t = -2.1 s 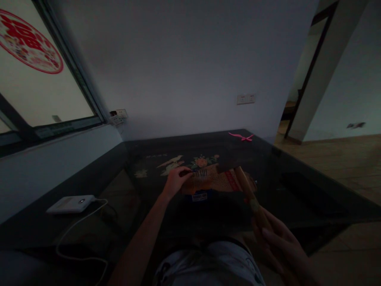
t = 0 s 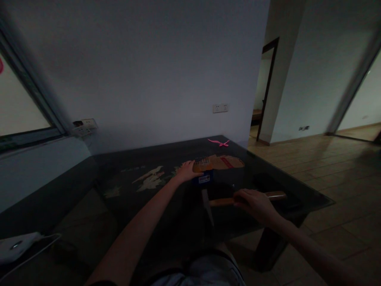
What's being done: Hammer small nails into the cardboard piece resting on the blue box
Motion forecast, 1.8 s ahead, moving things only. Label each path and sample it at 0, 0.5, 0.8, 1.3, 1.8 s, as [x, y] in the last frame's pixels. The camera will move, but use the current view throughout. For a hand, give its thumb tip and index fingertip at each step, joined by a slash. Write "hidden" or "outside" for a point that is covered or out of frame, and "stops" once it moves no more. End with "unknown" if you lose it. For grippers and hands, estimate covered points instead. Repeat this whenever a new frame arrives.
hammer with wooden handle: [235, 201] [224, 191] [220, 187] [215, 183] [217, 184]
blue box: [204, 178] [209, 171] stops
small metal nails: [200, 163] [205, 157] stops
left hand: [203, 174]/[196, 162] [209, 168]/[200, 153] [189, 166]/[185, 160] [175, 179]/[176, 176] [166, 182]/[169, 180]
right hand: [235, 202]/[234, 199] [223, 192]/[224, 190] [219, 190]/[219, 187] [215, 186]/[215, 183] [215, 186]/[215, 183]

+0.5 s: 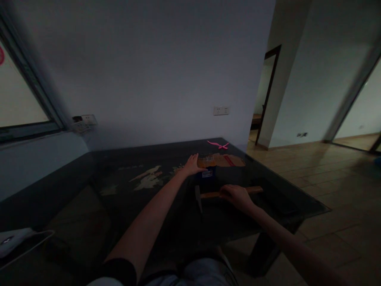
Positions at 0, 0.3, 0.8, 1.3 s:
hammer with wooden handle: [221, 194] [218, 190] [212, 185] [215, 186]
left hand: [207, 170]/[199, 154] [187, 167]/[184, 161] [172, 180]/[174, 177] [164, 182]/[166, 180]
right hand: [220, 195]/[221, 192] [216, 192]/[216, 189] [212, 188]/[212, 185] [213, 188]/[213, 185]

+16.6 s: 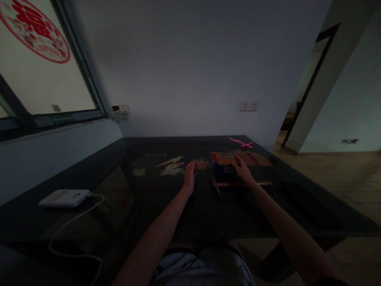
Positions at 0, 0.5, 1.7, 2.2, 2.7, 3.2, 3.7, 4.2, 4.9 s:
brown cardboard piece with red print: [240, 159] [217, 159] [214, 164] [214, 165] [214, 169] [216, 175] stops
blue box: [225, 169] [205, 173] [200, 179] [199, 180] [197, 184] [198, 188] stops
small metal nails: [226, 154] [206, 157] [195, 162] [195, 163] [194, 165] [195, 168] [195, 168] [195, 167] [192, 165]
small metal nails: [234, 154] [212, 155] [204, 160] [204, 161] [204, 165] [206, 167] [206, 167] [204, 167] [205, 163]
left hand: [193, 164]/[196, 163] [193, 163]/[193, 161] [189, 166]/[191, 161] [189, 167]/[191, 163] [189, 170]/[191, 163] [191, 171]/[193, 166] [192, 170]/[194, 169] [194, 169]/[194, 171] [191, 164]/[191, 165]
right hand: [232, 161]/[233, 156] [212, 165]/[212, 159] [204, 173]/[204, 164] [204, 174]/[204, 164] [203, 182]/[206, 166] [208, 198]/[206, 180] [205, 168]/[204, 165] [202, 167]/[202, 166] [203, 161]/[204, 161]

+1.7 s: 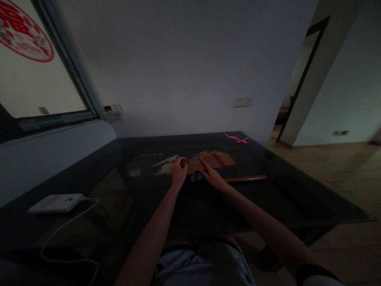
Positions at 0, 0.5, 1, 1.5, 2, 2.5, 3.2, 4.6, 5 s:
brown cardboard piece with red print: [209, 161] [209, 163] [209, 166] [211, 172] stops
blue box: [196, 177] [195, 178] [193, 182] [194, 186] stops
small metal nails: [190, 160] [190, 161] [189, 164] [189, 166] [189, 166] [189, 166] [186, 164] [138, 180] hidden
small metal nails: [199, 158] [199, 159] [198, 163] [200, 165] [201, 165] [199, 165] [199, 161] [141, 181] hidden
left hand: [185, 164]/[186, 159] [185, 165]/[187, 161] [184, 169]/[186, 162] [186, 169]/[188, 164] [188, 169]/[189, 167] [189, 167]/[189, 169] [186, 163]/[186, 164] [139, 182]/[140, 180] [145, 182]/[145, 179]
right hand: [199, 171]/[199, 162] [200, 172]/[200, 161] [199, 180]/[201, 163] [204, 195]/[201, 177] [200, 165]/[199, 163] [197, 165]/[198, 163] [198, 159]/[199, 159] [142, 188]/[144, 181] [168, 219]/[163, 218]

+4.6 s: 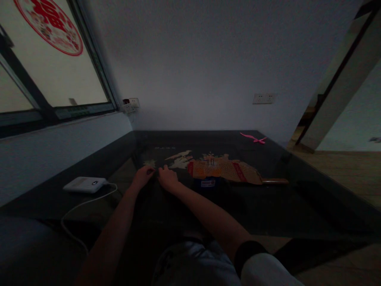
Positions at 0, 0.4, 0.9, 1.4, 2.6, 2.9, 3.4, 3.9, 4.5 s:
small metal nail: [208, 163] [208, 163] [208, 163] [208, 162] [208, 162] [207, 160] [205, 158] [153, 171] [153, 174]
small metal nails: [213, 163] [213, 163] [213, 163] hidden [211, 162] [211, 161] [211, 157] [167, 185] [157, 172]
left hand: [154, 172]/[155, 171] [159, 173]/[160, 170] [185, 160]/[187, 158] [207, 165]/[208, 165] [208, 162]/[208, 163] [207, 160]/[207, 163] [205, 158]/[205, 160] [154, 173]/[153, 175] [154, 177]/[153, 174]
right hand: [158, 179]/[159, 172] [183, 210]/[179, 209] [221, 167]/[218, 163] unknown

